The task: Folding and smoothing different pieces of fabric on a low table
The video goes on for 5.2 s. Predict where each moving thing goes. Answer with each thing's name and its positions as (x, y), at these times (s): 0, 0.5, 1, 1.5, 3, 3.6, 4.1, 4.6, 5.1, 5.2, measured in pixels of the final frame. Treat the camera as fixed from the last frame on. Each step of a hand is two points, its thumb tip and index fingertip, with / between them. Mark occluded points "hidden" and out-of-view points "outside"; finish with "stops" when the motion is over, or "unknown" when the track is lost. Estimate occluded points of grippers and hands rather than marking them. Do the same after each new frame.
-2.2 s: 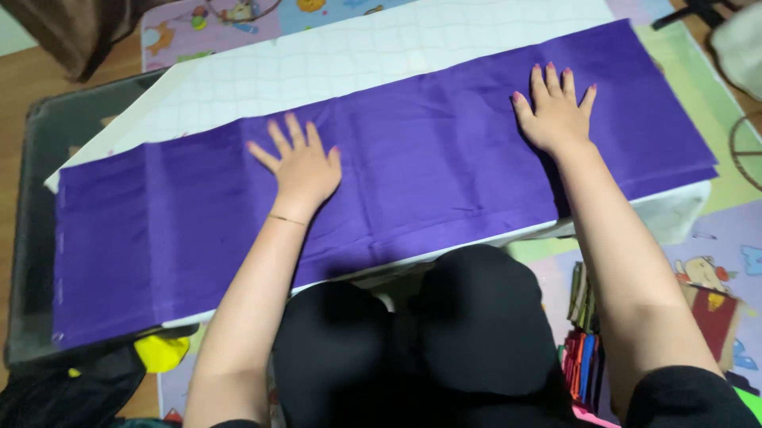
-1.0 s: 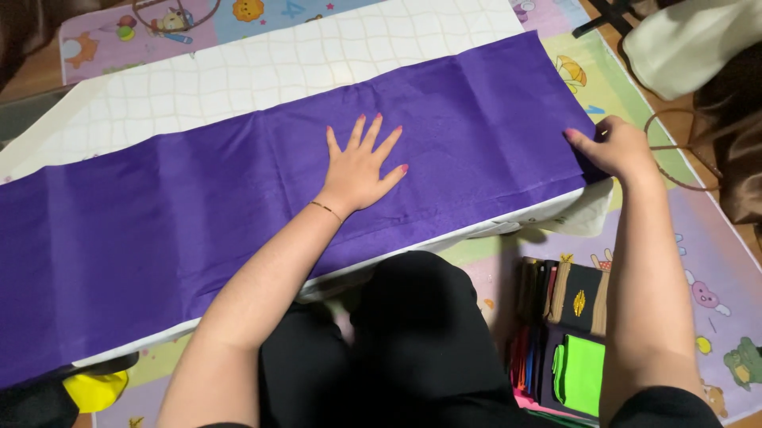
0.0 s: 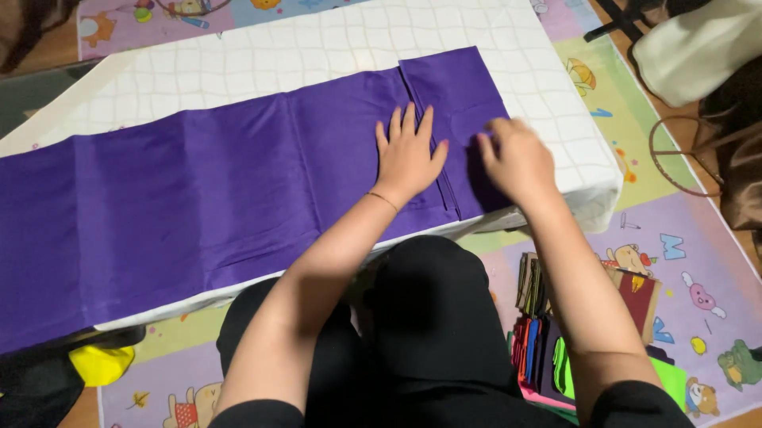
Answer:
purple fabric: (250, 190) (258, 190) (227, 194) (250, 188) (240, 188) (190, 195) (189, 191) (192, 195) (234, 165) (234, 166)
left hand: (444, 145)/(429, 109) (444, 157)/(426, 124) (363, 101)/(377, 113) (366, 129)/(368, 134) (338, 152)/(320, 133) (239, 180)/(246, 175) (260, 190)/(232, 171) (270, 203)/(242, 172) (294, 235)/(297, 171) (292, 234)/(296, 170)
right hand: (483, 140)/(488, 131) (508, 133)/(510, 123) (414, 115)/(417, 54) (404, 134)/(412, 111) (373, 120)/(389, 92) (302, 155)/(304, 130) (319, 157)/(342, 154) (330, 168)/(325, 157) (367, 144)/(360, 138) (368, 142)/(362, 140)

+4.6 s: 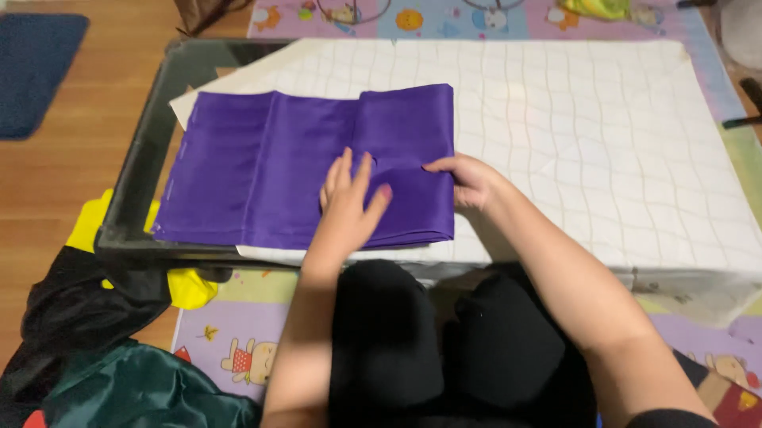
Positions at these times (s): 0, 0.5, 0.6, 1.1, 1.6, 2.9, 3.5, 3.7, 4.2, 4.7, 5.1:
purple fabric: (312, 166) (357, 148) (356, 150) (370, 159) (430, 159) (461, 168) (434, 160) (422, 156) (416, 154) (419, 154) (461, 159)
left hand: (389, 192)/(369, 157) (395, 227)/(421, 168) (392, 226)/(419, 167) (389, 200)/(427, 173) (384, 219)/(409, 162) (480, 142)/(488, 108) (454, 118)/(467, 125) (426, 117)/(426, 128) (385, 128)/(367, 102) (351, 135)/(327, 133) (468, 144)/(449, 107)
right hand: (433, 174)/(428, 163) (480, 160)/(471, 152) (482, 158)/(473, 155) (472, 186)/(472, 139) (547, 171)/(538, 147) (598, 152)/(596, 149) (538, 112)/(566, 72) (486, 138)/(503, 98) (439, 171)/(443, 144) (408, 185)/(410, 155) (450, 166)/(447, 153)

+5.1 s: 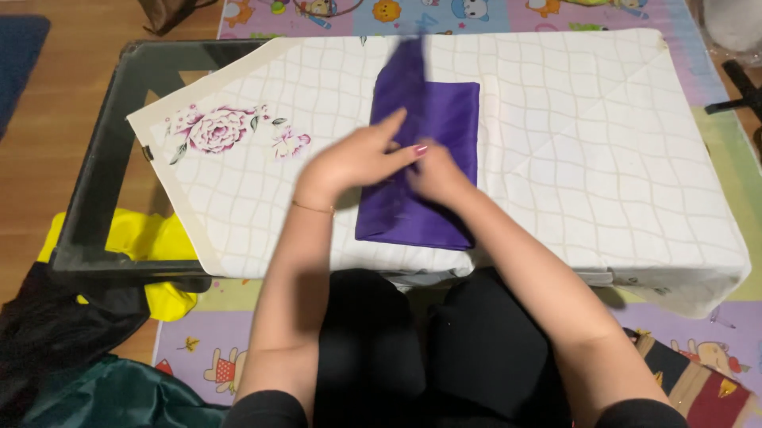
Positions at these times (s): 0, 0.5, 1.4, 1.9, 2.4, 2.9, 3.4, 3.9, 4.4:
purple fabric: (419, 164) (416, 167) (416, 159) (415, 161) (416, 143) (440, 154) (424, 177) (427, 170) (421, 167)
left hand: (416, 152)/(398, 115) (424, 196)/(417, 168) (387, 157)/(375, 129) (378, 145)/(368, 124) (384, 113)/(377, 98) (403, 173)/(394, 162) (393, 183)/(386, 167) (405, 183)/(391, 152) (398, 149)/(386, 132)
right hand: (414, 170)/(410, 157) (401, 127)/(393, 103) (433, 141)/(464, 135) (437, 149)/(465, 129) (438, 147)/(471, 113) (479, 163)/(476, 134) (456, 190)/(449, 164) (483, 145)/(483, 140) (453, 167)/(459, 138)

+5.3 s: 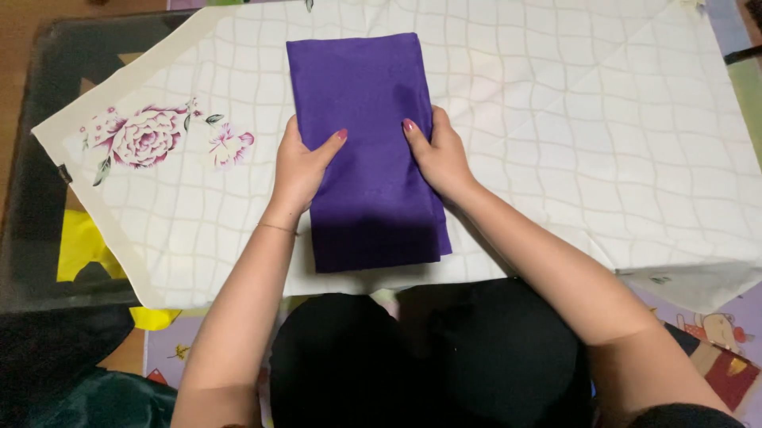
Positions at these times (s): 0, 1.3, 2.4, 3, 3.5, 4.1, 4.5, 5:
purple fabric: (369, 152) (372, 160) (539, 170) outside outside outside outside outside
left hand: (352, 130)/(325, 114) (352, 139)/(329, 121) (486, 202)/(467, 161) (714, 339)/(722, 290) (718, 386)/(746, 373) outside outside (633, 425)/outside
right hand: (403, 121)/(415, 110) (406, 130)/(419, 120) (599, 147)/(597, 132) outside outside outside outside outside

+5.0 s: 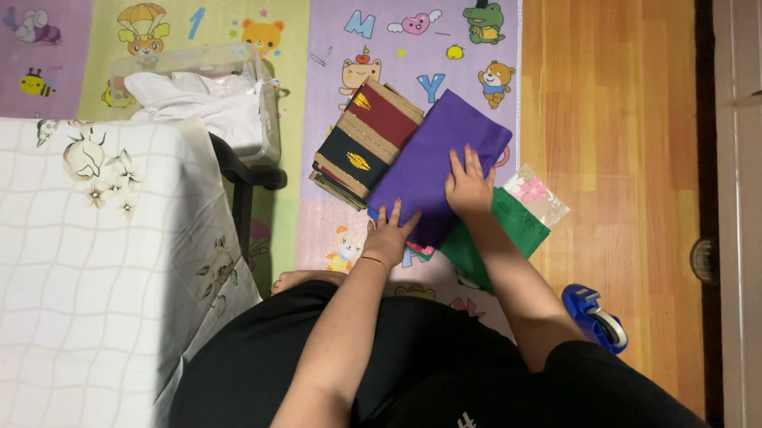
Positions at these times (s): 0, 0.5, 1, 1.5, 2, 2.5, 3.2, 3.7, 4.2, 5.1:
left hand: (396, 247)/(418, 217) (396, 245)/(418, 221) (398, 247)/(420, 224) (403, 246)/(421, 223) (402, 254)/(426, 223) (415, 251)/(428, 213) (266, 220)/(223, 174) outside outside outside
right hand: (448, 179)/(450, 152) (439, 176)/(448, 150) (418, 175)/(444, 138) (417, 174)/(442, 142) (416, 174)/(441, 142) (411, 172)/(438, 138) (263, 182)/(251, 136) outside outside outside

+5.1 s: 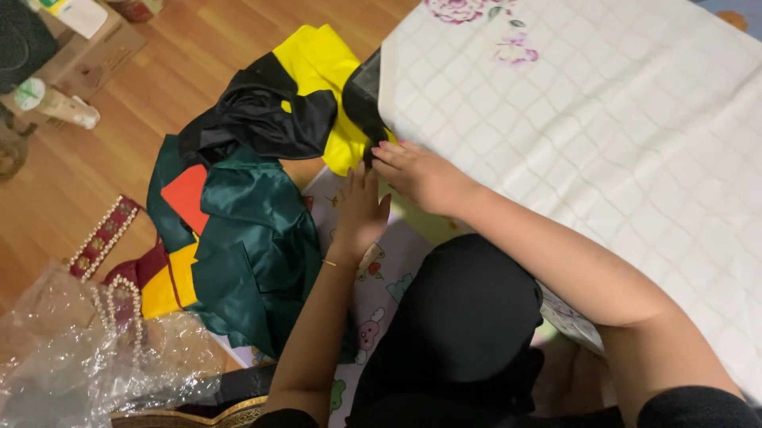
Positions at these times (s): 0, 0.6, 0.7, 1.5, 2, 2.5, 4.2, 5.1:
yellow fabric: (324, 83) (324, 83) (324, 83) (332, 101) (345, 130) (420, 215) (725, 230) (689, 202)
left hand: (389, 197)/(377, 168) (366, 189)/(355, 167) (370, 184)/(361, 163) (342, 170)/(350, 172) (368, 181)/(323, 144) (411, 225)/(376, 179) (714, 103)/outside (628, 287)/(639, 270)
right hand: (394, 182)/(375, 161) (374, 202)/(364, 169) (381, 193)/(365, 167) (358, 181)/(339, 141) (370, 156)/(345, 142) (488, 243)/(481, 225) outside (744, 353)/outside

